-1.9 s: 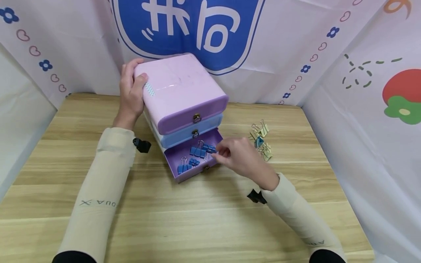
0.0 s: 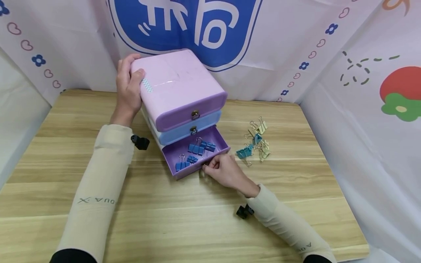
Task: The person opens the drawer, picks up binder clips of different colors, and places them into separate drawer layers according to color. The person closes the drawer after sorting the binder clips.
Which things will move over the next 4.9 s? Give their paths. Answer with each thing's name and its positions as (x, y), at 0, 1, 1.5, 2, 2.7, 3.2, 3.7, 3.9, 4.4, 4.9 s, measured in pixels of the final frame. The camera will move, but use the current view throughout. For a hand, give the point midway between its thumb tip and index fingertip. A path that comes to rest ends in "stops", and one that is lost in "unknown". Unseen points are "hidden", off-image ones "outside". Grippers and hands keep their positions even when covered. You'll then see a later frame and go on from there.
purple bottom drawer: (195, 157) (192, 151) (189, 147) (185, 145) stops
right hand: (201, 171) (193, 161) (189, 153) (186, 148) (187, 146) (189, 141) (187, 140) (187, 141) (185, 140) (186, 138)

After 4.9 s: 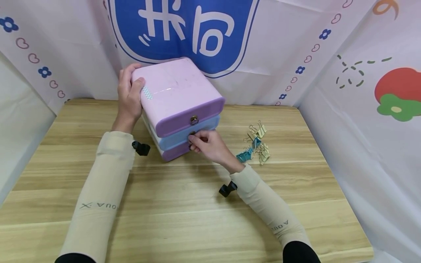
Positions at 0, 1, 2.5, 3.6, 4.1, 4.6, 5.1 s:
light blue middle drawer: (190, 134) (193, 139) (196, 145) stops
right hand: (185, 142) (191, 150) (199, 167) (233, 155) (237, 155) (235, 158) (233, 156)

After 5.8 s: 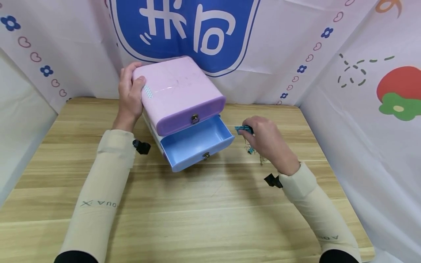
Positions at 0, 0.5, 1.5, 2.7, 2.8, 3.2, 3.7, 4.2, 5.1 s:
large teal binder clip: (244, 129) (232, 121) (212, 130) (211, 135) stops
right hand: (235, 133) (223, 125) (202, 133) (236, 124) (239, 124) (248, 127) (252, 136) (250, 141) (247, 143)

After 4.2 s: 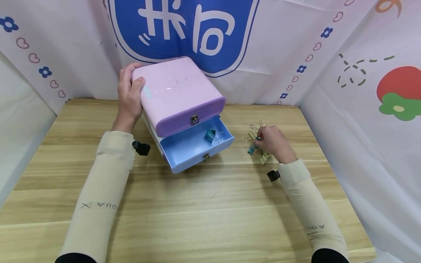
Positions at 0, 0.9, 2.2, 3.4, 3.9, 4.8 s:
large teal binder clip: (259, 140) (255, 141) (247, 126) (208, 126) (202, 137) (200, 144)
right hand: (250, 141) (247, 143) (238, 127) (200, 127) (193, 139) (211, 128)

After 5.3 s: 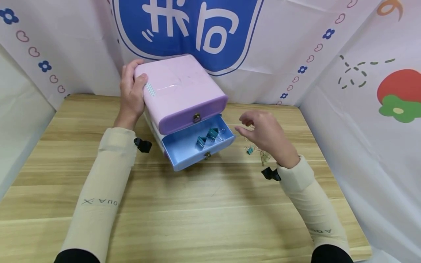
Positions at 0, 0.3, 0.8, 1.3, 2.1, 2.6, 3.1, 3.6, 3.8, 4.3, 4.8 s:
small teal binder clip: (250, 150) (250, 150) (250, 150) (250, 150) (250, 144) (248, 132) (240, 132) (218, 132) (207, 137) (195, 146) (184, 154)
right hand: (232, 127) (241, 133) (243, 145) (244, 150) (242, 144) (240, 132) (232, 131) (212, 134) (200, 138) (183, 147) (183, 143)

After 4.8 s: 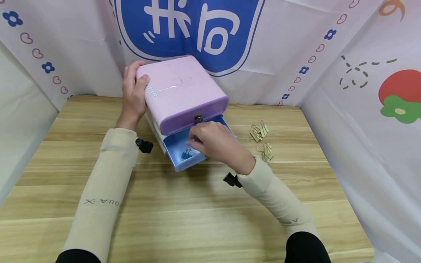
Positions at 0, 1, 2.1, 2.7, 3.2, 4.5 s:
right hand: (184, 143) (207, 157) (203, 161) (201, 163) (200, 160) (192, 145)

